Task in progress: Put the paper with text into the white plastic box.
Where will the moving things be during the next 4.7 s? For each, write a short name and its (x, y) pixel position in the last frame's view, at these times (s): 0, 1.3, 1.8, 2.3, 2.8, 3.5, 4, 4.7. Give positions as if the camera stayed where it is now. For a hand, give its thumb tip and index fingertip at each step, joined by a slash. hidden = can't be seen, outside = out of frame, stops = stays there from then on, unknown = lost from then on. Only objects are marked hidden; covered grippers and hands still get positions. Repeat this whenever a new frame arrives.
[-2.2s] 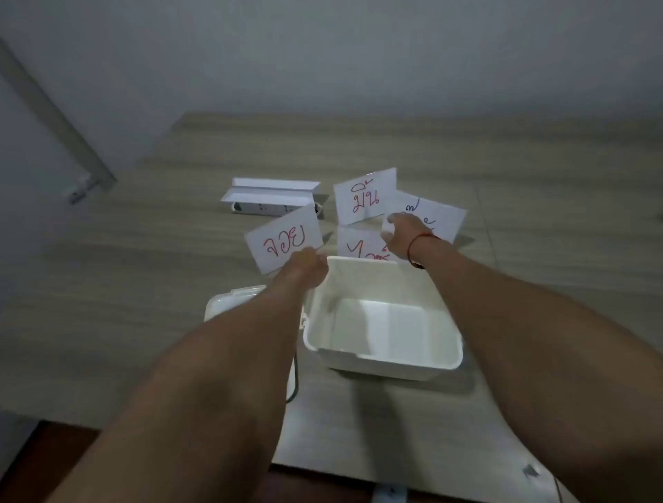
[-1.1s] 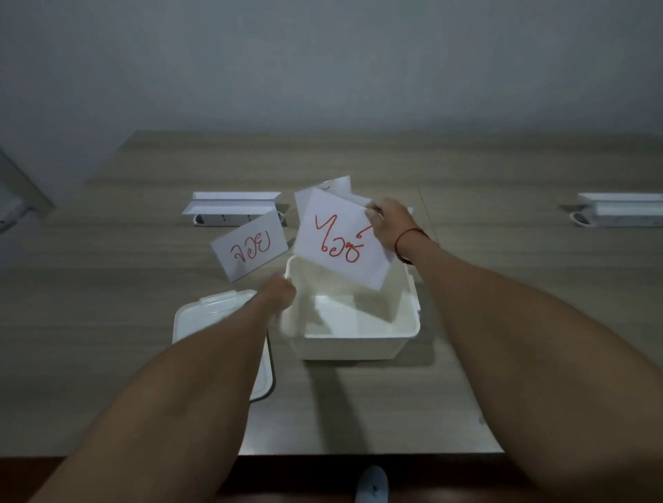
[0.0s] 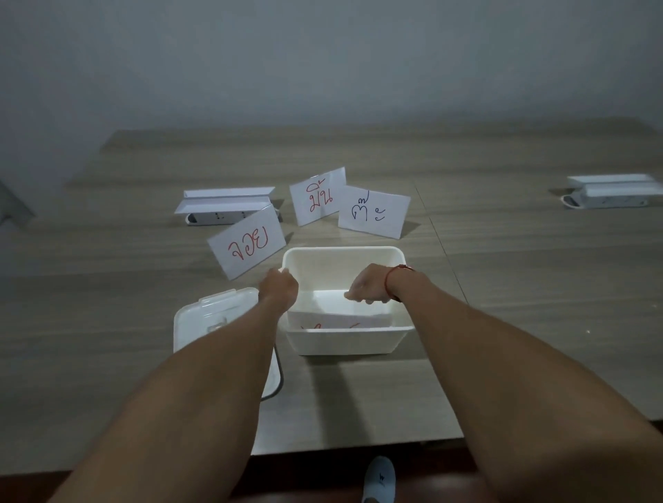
white plastic box: (346, 301) (352, 245) (351, 250) (343, 248) (344, 252) (339, 252) (340, 250) (321, 238)
paper card with dark blue text: (373, 212) (367, 181) (354, 202) hidden hidden hidden hidden hidden
paper card with red text จอย: (247, 243) (247, 243) (247, 243) (247, 243) (249, 236) (287, 176) (337, 248) hidden
left hand: (283, 272)/(282, 279) (296, 218)/(290, 226) (294, 227)/(290, 235) (279, 220)/(279, 233) (255, 219)/(250, 226) (294, 147)/(286, 159) (343, 223)/(334, 234) (282, 219)/(266, 201)
right hand: (347, 294)/(356, 302) (381, 172)/(374, 167) (365, 172)/(365, 177) (337, 229)/(344, 235) (364, 202)/(364, 208) (393, 232)/(394, 227) (398, 234)/(396, 230) (369, 221)/(371, 219)

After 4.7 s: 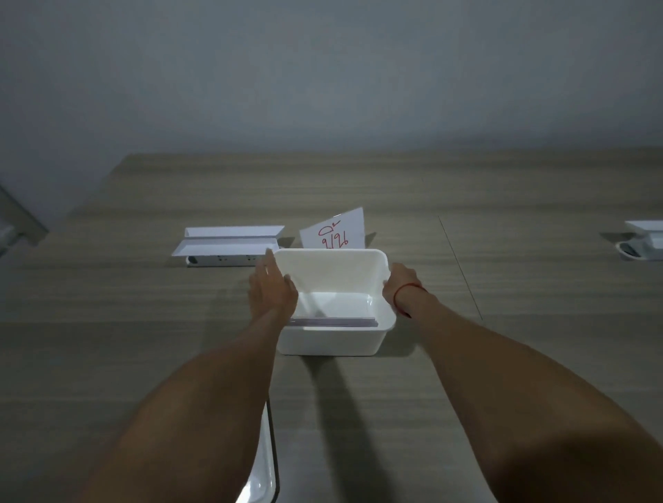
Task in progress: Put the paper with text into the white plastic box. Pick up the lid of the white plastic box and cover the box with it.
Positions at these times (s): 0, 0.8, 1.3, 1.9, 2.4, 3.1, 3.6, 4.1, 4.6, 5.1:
white plastic box: (331, 301) (320, 287) (322, 286) (335, 299) (360, 317) (360, 346) stops
white box lid with handle: (261, 462) (261, 462) (261, 462) (261, 462) (261, 462) (261, 462) outside outside hidden hidden
paper card with red text มิ้น: (334, 232) (325, 225) (326, 229) (335, 215) (360, 318) hidden hidden hidden hidden hidden
left hand: (287, 277)/(269, 254) (263, 254)/(266, 259) (264, 250)/(264, 257) (282, 285)/(273, 271) (293, 304)/(294, 290) (224, 305)/(219, 319) (166, 420)/(146, 432) (159, 419)/(155, 416) (34, 260)/(95, 228) (215, 287)/(211, 270)
right hand: (389, 282)/(391, 276) (331, 231)/(324, 214) (345, 224)/(341, 225) (357, 186)/(347, 182) (364, 296)/(359, 298) (294, 280)/(302, 266) (241, 396)/(263, 382) (224, 356)/(253, 369) (201, 130)/(179, 159) (301, 205)/(340, 217)

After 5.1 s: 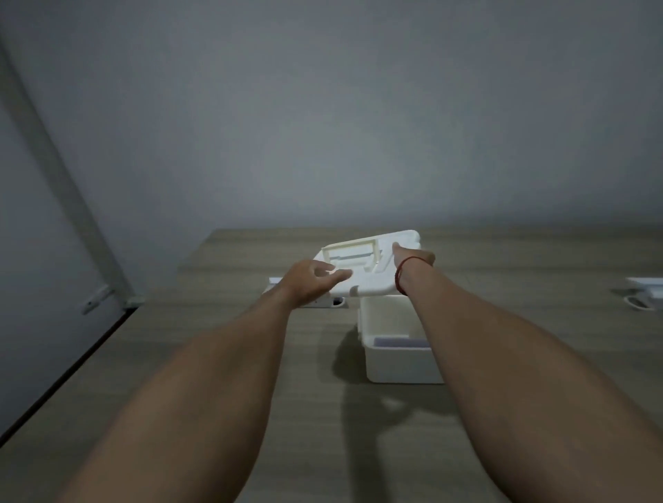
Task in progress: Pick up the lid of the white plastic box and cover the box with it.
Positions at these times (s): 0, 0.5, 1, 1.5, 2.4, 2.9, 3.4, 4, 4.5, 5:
white plastic box: (401, 338) (401, 338) (401, 338) (401, 338) (401, 338) (401, 338) (424, 349) (424, 352) (411, 324) (415, 318)
white box lid with handle: (365, 263) (399, 281) (394, 318) (394, 339) (394, 342) (394, 342) (393, 341) (394, 339) (390, 321) (388, 305)
left hand: (352, 278)/(335, 279) (355, 260)/(344, 265) (366, 288)/(357, 300) (366, 304)/(367, 319) (374, 304)/(351, 328) (367, 305)/(361, 321) (367, 303)/(360, 315) (383, 316)/(356, 313) (376, 293)/(352, 293) (384, 305)/(362, 297)
right hand: (389, 243)/(408, 253) (445, 251)/(455, 265) (458, 279)/(466, 294) (454, 299)/(460, 312) (451, 302)/(461, 325) (453, 305)/(465, 321) (450, 299)/(458, 311) (439, 316)/(464, 315) (427, 293)/(449, 296) (430, 303)/(444, 298)

